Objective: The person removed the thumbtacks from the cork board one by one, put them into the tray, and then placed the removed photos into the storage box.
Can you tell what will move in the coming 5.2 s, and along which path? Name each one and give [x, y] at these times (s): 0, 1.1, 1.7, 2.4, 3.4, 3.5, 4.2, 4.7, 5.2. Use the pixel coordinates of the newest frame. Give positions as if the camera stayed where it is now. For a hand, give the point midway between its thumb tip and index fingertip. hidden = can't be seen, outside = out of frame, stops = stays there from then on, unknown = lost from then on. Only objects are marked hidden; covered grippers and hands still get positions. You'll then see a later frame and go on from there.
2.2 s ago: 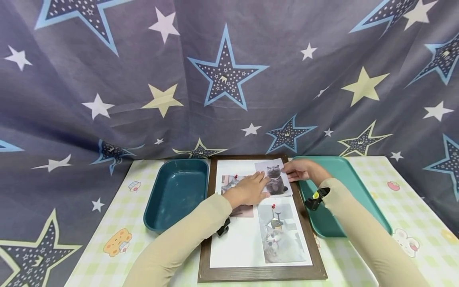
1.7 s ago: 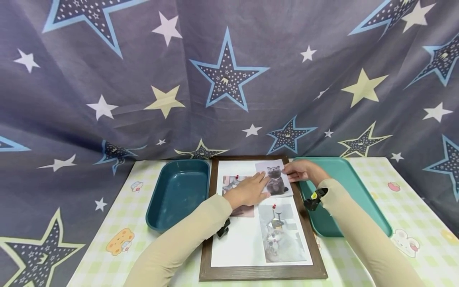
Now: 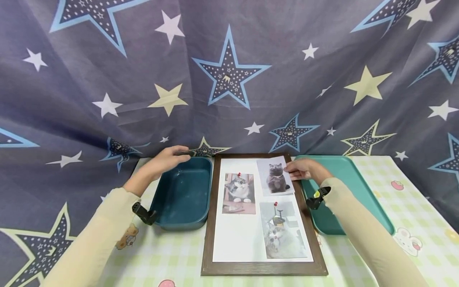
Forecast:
dark gray cat photo: [275, 176] [275, 176] [275, 176] [268, 173] [230, 174] [226, 173] [214, 173] [206, 177] [202, 177]
left hand: [185, 152] [159, 173] stops
right hand: [278, 169] [280, 167] [281, 166] [273, 165] [235, 162] [232, 161] [221, 162] [213, 165] [209, 166]

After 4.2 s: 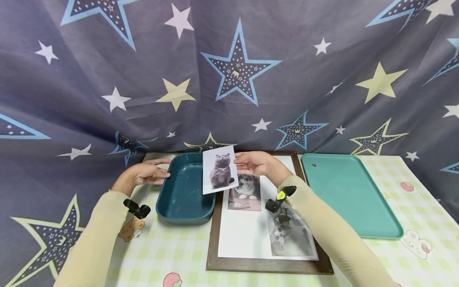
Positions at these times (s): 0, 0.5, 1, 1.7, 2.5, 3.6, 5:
dark gray cat photo: [220, 170] [212, 173] [208, 173] [205, 175] [206, 178] [201, 180] [191, 186]
right hand: [228, 158] [220, 161] [215, 162] [210, 166] [208, 166] [208, 161] [199, 166]

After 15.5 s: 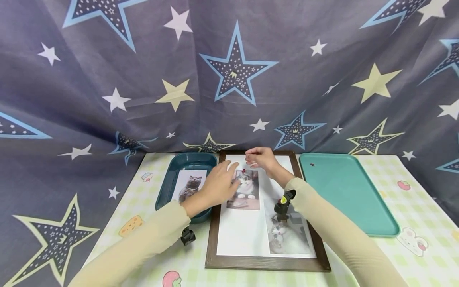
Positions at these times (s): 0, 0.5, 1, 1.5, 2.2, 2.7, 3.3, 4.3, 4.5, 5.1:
left hand: [233, 171] [239, 185] [240, 187] stops
right hand: [240, 154] [239, 163] [237, 167] [237, 169] stops

